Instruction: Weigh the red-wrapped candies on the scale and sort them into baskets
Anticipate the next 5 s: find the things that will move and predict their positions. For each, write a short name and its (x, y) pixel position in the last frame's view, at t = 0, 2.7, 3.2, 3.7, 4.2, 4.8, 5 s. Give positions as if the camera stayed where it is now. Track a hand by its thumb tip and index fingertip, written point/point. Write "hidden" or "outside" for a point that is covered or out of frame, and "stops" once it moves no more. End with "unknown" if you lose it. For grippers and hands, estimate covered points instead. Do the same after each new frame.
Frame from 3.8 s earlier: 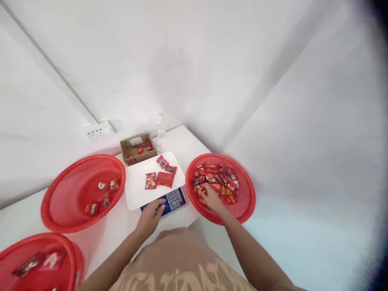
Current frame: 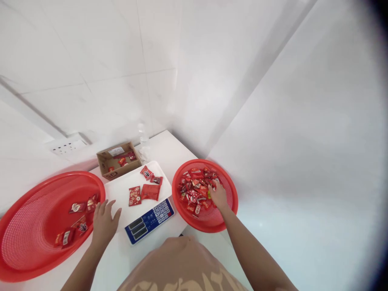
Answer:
patterned square red candy packet: (135, 196) (135, 196) (135, 196) (137, 198) (136, 211) hidden hidden
plain red candy packet: (150, 192) (150, 192) (150, 192) (149, 192) (135, 198) (122, 208) (123, 208)
red candy with black and white label: (147, 173) (147, 173) (147, 173) (147, 173) (147, 173) (144, 177) (146, 183)
red plastic basket: hidden outside (45, 243) stops
left hand: (119, 208)/(116, 201) (6, 289)/(17, 285) (112, 212)/(112, 201) (136, 203)/(142, 195) (132, 197)/(140, 196) (115, 199)/(124, 197) (118, 200)/(124, 197)
right hand: (209, 185)/(211, 180) (184, 218)/(184, 208) (151, 204)/(152, 188) (153, 197)/(151, 191) (133, 209)/(136, 199) (146, 182)/(143, 180) (150, 186)/(148, 187)

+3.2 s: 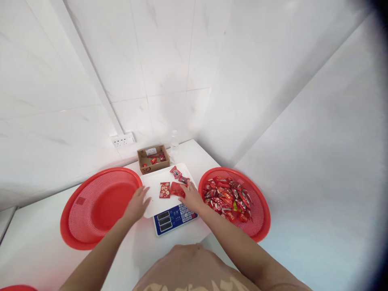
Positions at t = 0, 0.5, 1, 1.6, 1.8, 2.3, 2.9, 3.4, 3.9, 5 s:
patterned square red candy packet: (164, 190) (167, 191) (168, 201) hidden hidden hidden hidden (125, 200) stops
plain red candy packet: (176, 189) (178, 189) (168, 189) (156, 196) (157, 196) (167, 214) (107, 198) (109, 203) stops
red candy with black and white label: (176, 172) (176, 172) (176, 172) (173, 175) (175, 180) (170, 201) (132, 196) (103, 192) stops
left hand: (149, 196)/(148, 188) (166, 195)/(171, 190) (167, 187)/(171, 188) (153, 186)/(159, 186) (155, 187)/(159, 186) (168, 198)/(173, 199) (97, 195)/(107, 188) (139, 198)/(141, 193) (155, 201)/(159, 196) (167, 200)/(165, 196)
right hand: (180, 198)/(181, 185) (181, 193)/(179, 187) (167, 197)/(169, 189) (175, 179)/(173, 177) (178, 183)/(177, 183) (173, 202)/(173, 201) (219, 210)/(220, 203) (211, 212)/(215, 199) unknown

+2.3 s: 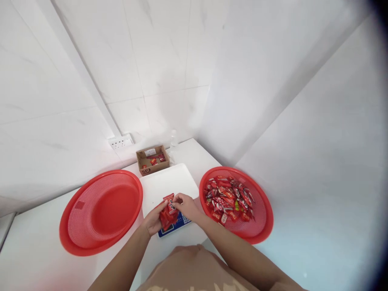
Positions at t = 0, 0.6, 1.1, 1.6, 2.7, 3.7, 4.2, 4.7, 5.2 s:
plain red candy packet: (168, 217) (106, 202) (108, 207) stops
red candy with black and white label: (170, 203) (131, 199) (102, 197) stops
small orange-red candy: hidden hidden hidden hidden (192, 197) (187, 187) stops
left hand: (169, 201)/(173, 202) (95, 200)/(106, 193) (139, 201)/(141, 197) (155, 204)/(159, 199) (168, 202)/(166, 198) (168, 206)/(167, 202) (169, 208)/(168, 204) (180, 211)/(178, 209) (185, 200)/(186, 198)
right hand: (173, 205)/(173, 204) (221, 211)/(222, 204) (212, 212)/(216, 199) unknown

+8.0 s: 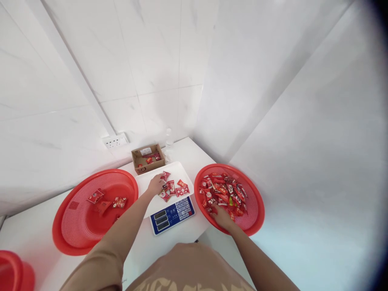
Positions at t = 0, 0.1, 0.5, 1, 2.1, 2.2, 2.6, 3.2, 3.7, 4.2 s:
red plastic basket: hidden hidden hidden hidden hidden hidden hidden (36, 243) (36, 243) (75, 207)
slim red and white candy: (172, 188) (172, 188) (172, 188) (172, 188) (176, 177) (176, 176) (186, 215) hidden hidden hidden
red candy with white dots: (181, 191) (181, 191) (181, 191) (181, 191) (181, 191) (181, 191) (181, 191) (185, 188) (171, 184) (126, 189)
left hand: (163, 179)/(165, 174) (164, 181)/(166, 176) (162, 193)/(165, 191) (157, 216)/(159, 214) (175, 183)/(177, 179) (175, 181)/(176, 176) (185, 209)/(183, 204) (191, 199)/(192, 189) (170, 185)/(170, 176) (118, 195)/(113, 196)
right hand: (212, 212)/(210, 204) (212, 214)/(211, 203) (211, 216)/(210, 212) (209, 214)/(210, 216) (211, 206)/(208, 206) (212, 206)/(207, 207) (200, 208)/(200, 200) (206, 211)/(210, 202) (204, 210)/(208, 201) (207, 208)/(210, 202)

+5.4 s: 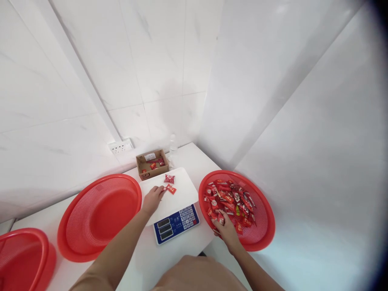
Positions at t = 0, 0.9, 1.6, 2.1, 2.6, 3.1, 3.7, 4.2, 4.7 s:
red and white candy: (170, 179) (169, 178) (140, 202) (113, 223) stops
small orange-red candy: (171, 189) (172, 188) hidden hidden hidden hidden (125, 226) stops
white and red snack packet: hidden hidden hidden hidden hidden hidden (221, 196) (170, 198) (161, 196)
dark brown and red candy: hidden hidden hidden hidden hidden hidden hidden (184, 196) (174, 193)
left hand: (162, 191)/(163, 189) (173, 189)/(174, 179) (133, 196)/(129, 189) (138, 210)/(135, 205) (135, 203)/(131, 198) (146, 201)/(146, 196) (179, 208)/(178, 202) (173, 198)/(172, 196) (174, 211)/(175, 202)
right hand: (212, 217)/(215, 211) (212, 216)/(216, 209) (191, 193)/(195, 182) (211, 220)/(211, 205) (216, 209)/(214, 207) (228, 211)/(224, 200) (229, 202)/(230, 197) (188, 199)/(189, 196) (189, 197)/(190, 194)

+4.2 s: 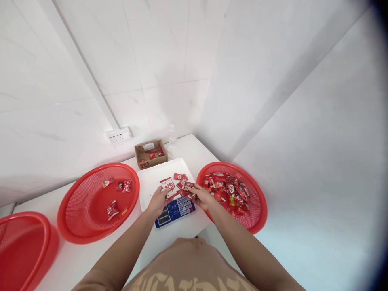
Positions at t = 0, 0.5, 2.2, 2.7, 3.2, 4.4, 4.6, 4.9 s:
white and red snack packet: (168, 187) (160, 184) stops
dark brown and red candy: (182, 185) (172, 182) stops
left hand: (171, 187)/(170, 185) (172, 199)/(173, 190) (177, 220)/(170, 217) (177, 219)/(174, 217) (177, 216)/(175, 218) (138, 200)/(128, 194) (155, 191)/(147, 181) (177, 193)/(175, 178)

